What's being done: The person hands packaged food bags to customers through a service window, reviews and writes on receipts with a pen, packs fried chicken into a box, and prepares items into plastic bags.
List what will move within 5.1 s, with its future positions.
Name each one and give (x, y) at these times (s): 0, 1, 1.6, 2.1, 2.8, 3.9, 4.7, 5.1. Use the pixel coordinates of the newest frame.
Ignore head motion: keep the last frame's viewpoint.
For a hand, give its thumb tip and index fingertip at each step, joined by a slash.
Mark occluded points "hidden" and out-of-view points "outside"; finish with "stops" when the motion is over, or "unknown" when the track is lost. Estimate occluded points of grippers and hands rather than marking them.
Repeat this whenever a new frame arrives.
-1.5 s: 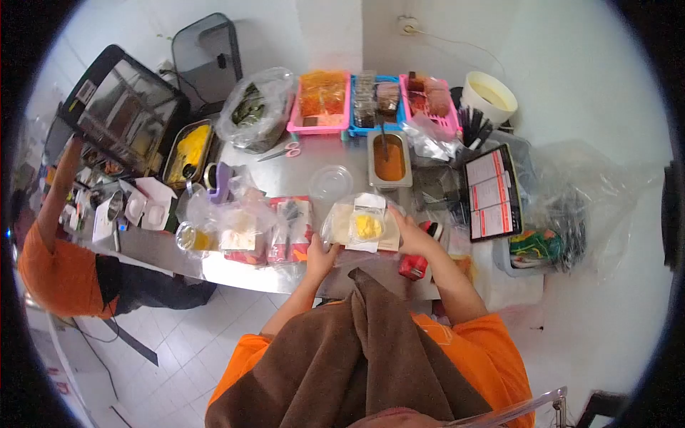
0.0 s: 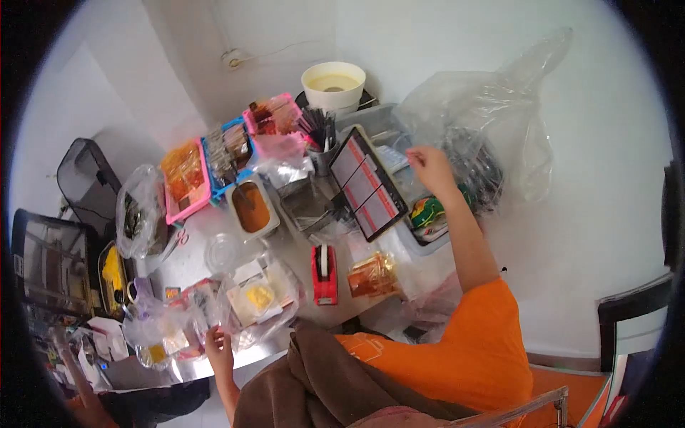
small clear plastic bag: (392, 159) (385, 134) (339, 344) (457, 407) (488, 379) (488, 290) (415, 274) (426, 278)
left hand: (226, 336)/(218, 328) (230, 334)/(216, 328) (335, 353)/(331, 329) (444, 397)/(449, 390) (492, 379)/(494, 373) (489, 289)/(481, 279) (444, 273)/(436, 264) (459, 279)/(450, 269)
right hand: (410, 159)/(406, 154) (398, 140)/(399, 137) (379, 369)/(356, 351) (483, 423)/(487, 416) (496, 391)/(500, 387) unknown

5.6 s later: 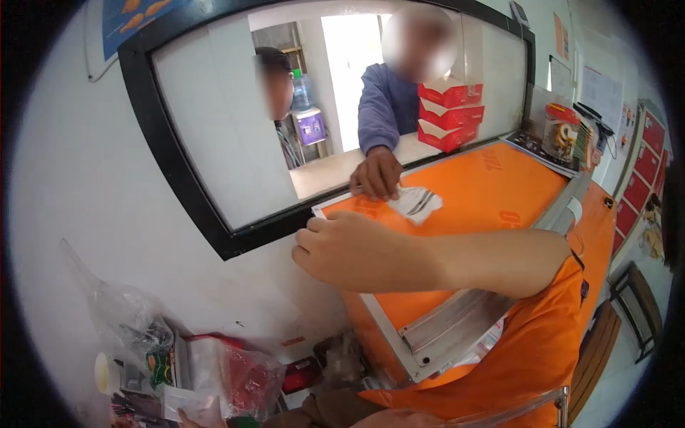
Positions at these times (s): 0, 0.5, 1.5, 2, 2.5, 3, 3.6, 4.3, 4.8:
small clear plastic bag: (193, 408) hidden hidden outside outside outside stops
long printed receipt: hidden hidden (353, 139) (265, 296) outside hidden hidden hidden hidden
left hand: (186, 393)/(190, 390) (187, 394)/(190, 391) (195, 412)/(197, 405) outside outside unknown
right hand: (326, 264)/(320, 258) (326, 189)/(328, 197) (354, 141)/(373, 131) (347, 133)/(346, 134) (238, 195)/(240, 182) unknown

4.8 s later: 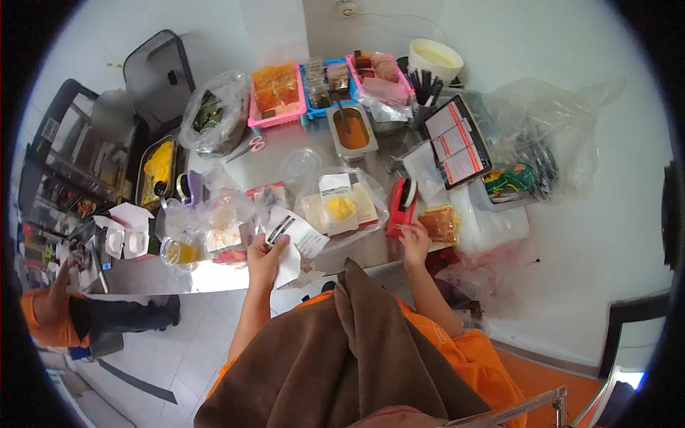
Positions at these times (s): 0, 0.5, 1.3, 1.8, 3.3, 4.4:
long printed receipt: (296, 232) (284, 242) (288, 250) (291, 242) (275, 216) (273, 219)
printed receipt with QR code: (287, 267) (274, 276) (276, 281) (295, 307) (272, 272) (268, 276)
left hand: (286, 237)/(286, 235) (272, 245)/(274, 243) (278, 247)/(280, 243) (302, 284)/(299, 274) (275, 248)/(274, 256) (271, 255)/(269, 257)
right hand: (405, 226)/(404, 228) (407, 219)/(428, 211) (322, 226)/(323, 200) (266, 208)/(269, 164) (268, 186)/(270, 158) (292, 243)/(297, 237)

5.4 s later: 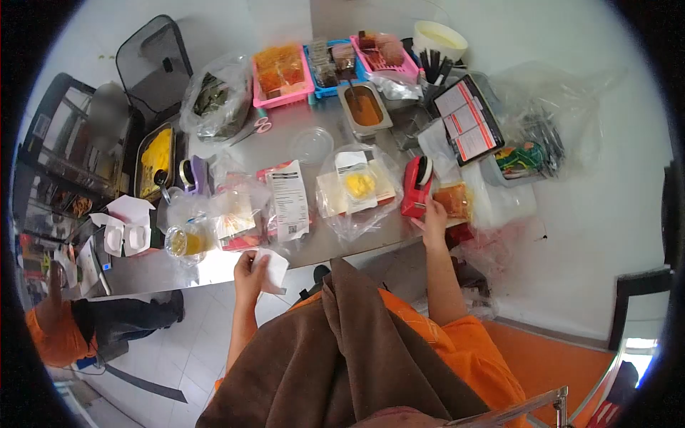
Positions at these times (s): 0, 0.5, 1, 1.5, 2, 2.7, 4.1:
printed receipt with QR code: (271, 270) (280, 263) (277, 271) (256, 283) (153, 295) (134, 279) (228, 226)
left hand: (266, 257)/(263, 258) (270, 251)/(268, 251) (264, 262)/(261, 261) (243, 274)/(239, 275) (143, 314)/(144, 318) (140, 287)/(129, 284) (227, 251)/(227, 245)
right hand: (428, 196)/(425, 199) (421, 214)/(421, 213) (413, 211)/(435, 201) (298, 258)/(303, 207) (160, 273)/(161, 224) (154, 278)/(143, 221) (225, 188)/(222, 161)

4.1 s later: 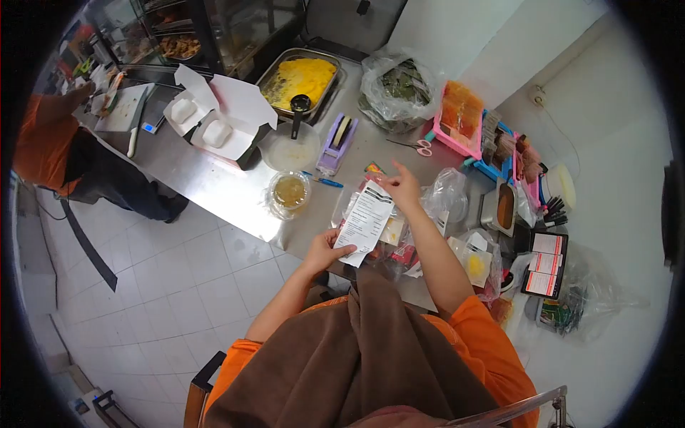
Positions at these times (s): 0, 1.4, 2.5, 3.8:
printed receipt with QR code: (364, 221) (363, 218) (359, 244) hidden
bagged red food box: (428, 219) (428, 219) (418, 237) hidden
left hand: (354, 248)/(352, 239) (352, 254)/(351, 237) (402, 212)/(398, 191) unknown
right hand: (380, 183)/(395, 158) (373, 256)/(389, 225) (426, 234)/(437, 225) unknown

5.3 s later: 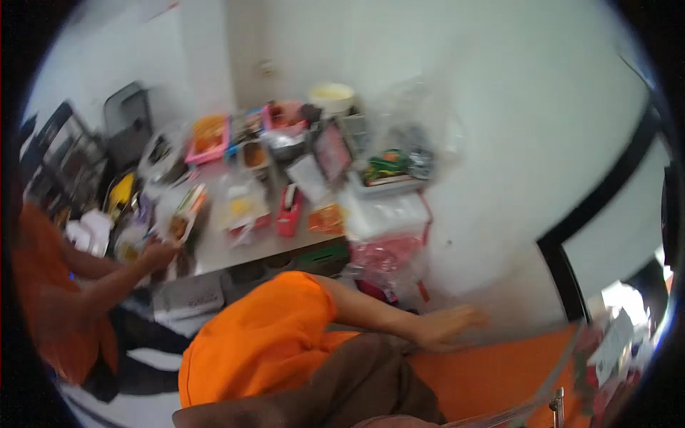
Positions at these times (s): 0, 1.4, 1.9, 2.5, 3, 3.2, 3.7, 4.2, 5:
blue pen: hidden (141, 236) (167, 255) (179, 258) (186, 257) (179, 265) (176, 262) (166, 253) (165, 258)
left hand: (465, 347)/(486, 326) (163, 259)/(159, 251) (167, 265)/(162, 250) (170, 261)/(163, 250) (170, 261)/(163, 250) (169, 262)/(163, 250) (169, 263)/(163, 250) (160, 258)/(157, 245) (170, 235)/(166, 229)
right hand: (620, 344)/(630, 329) (149, 237)/(147, 233) (161, 257)/(161, 251) (174, 257)/(174, 252) (181, 255)/(181, 249) (175, 262)/(174, 257) (172, 260)/(172, 255) (166, 254)/(164, 249) (187, 228)/(184, 219)

